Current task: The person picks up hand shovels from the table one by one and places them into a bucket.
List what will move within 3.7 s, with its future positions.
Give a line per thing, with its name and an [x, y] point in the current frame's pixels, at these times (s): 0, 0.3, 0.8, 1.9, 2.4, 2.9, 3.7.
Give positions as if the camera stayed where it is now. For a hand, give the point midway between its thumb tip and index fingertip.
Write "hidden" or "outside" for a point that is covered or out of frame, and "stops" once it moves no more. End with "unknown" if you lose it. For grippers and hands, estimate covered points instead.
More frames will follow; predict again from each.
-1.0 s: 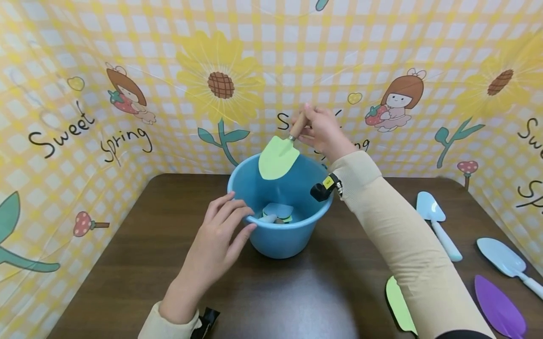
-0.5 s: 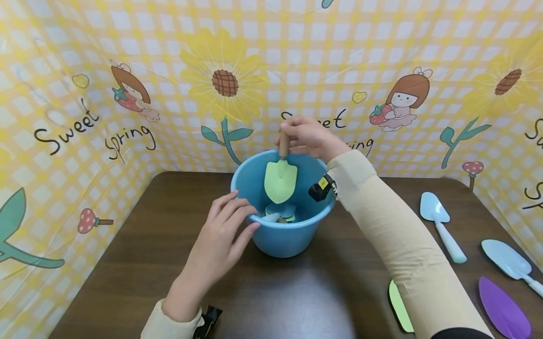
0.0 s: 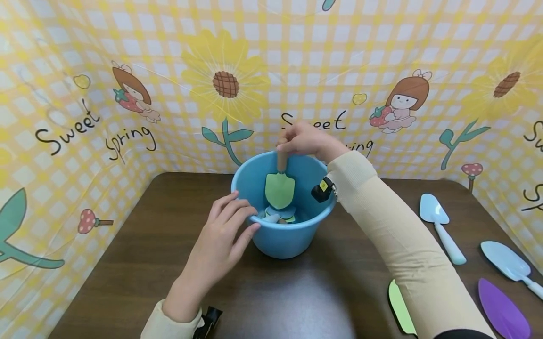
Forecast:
green shovel with wooden handle: [281, 178] [280, 181] [282, 180] [289, 210] stops
right hand: [270, 149] [270, 155] [271, 152] [300, 140] [344, 136] [388, 148] [440, 196]

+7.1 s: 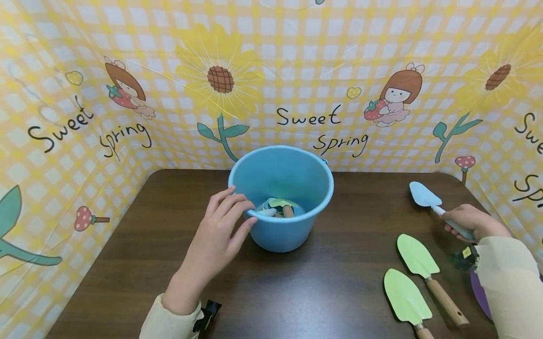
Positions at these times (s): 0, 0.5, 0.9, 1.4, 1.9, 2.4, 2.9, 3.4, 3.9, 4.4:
light blue shovel: hidden hidden hidden [427, 183] [415, 173] [398, 163] [381, 155] [363, 152] [339, 147] [314, 155]

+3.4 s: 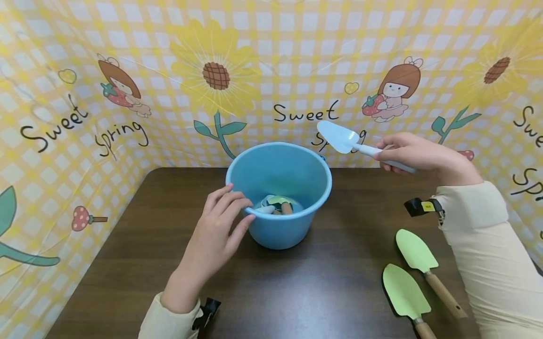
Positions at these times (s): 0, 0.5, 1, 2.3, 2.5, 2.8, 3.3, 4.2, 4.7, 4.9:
light blue shovel: [361, 148] [337, 144] [311, 151] [280, 174] [279, 175] [278, 178] [276, 183] [279, 187] [283, 190] [283, 190]
right hand: [362, 157] [343, 152] [318, 157] [286, 172] [284, 174] [280, 177] [278, 181] [274, 164] [278, 152] [284, 147]

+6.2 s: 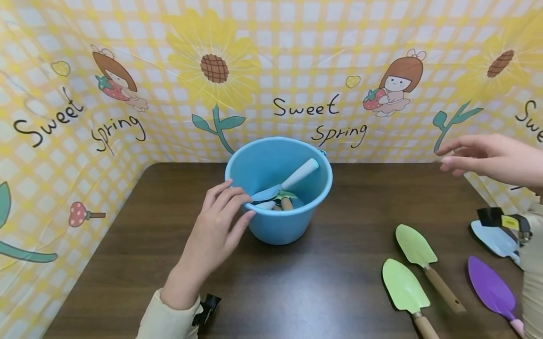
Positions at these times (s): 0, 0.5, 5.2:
narrow green shovel with wooden handle: [425, 264] [425, 264] [420, 212]
right hand: [426, 158] [452, 204] [422, 224]

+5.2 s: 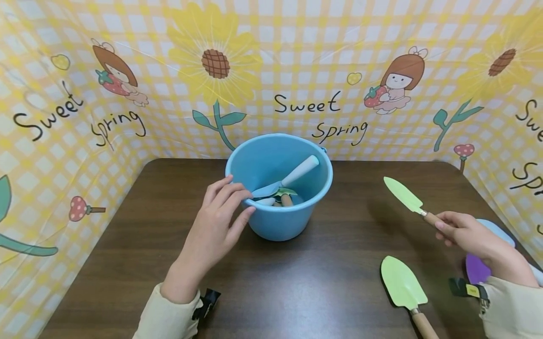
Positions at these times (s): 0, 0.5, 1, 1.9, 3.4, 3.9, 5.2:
narrow green shovel with wooden handle: [419, 210] [408, 196] [396, 183] [375, 167] [329, 152] [312, 150] [281, 161]
right hand: [422, 222] [409, 207] [396, 194] [375, 178] [335, 159] [321, 155] [288, 159]

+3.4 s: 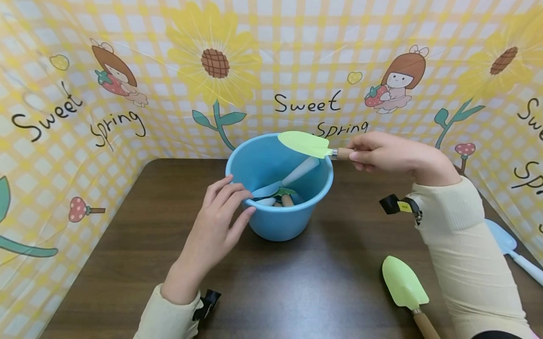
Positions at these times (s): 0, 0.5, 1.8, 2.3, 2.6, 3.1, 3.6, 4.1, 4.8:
narrow green shovel with wooden handle: [329, 152] [313, 149] [282, 161] [278, 168] [278, 175] [272, 182] stops
right hand: [336, 159] [321, 155] [288, 159] [283, 164] [283, 166] [278, 165] [273, 150] [291, 133] [356, 129]

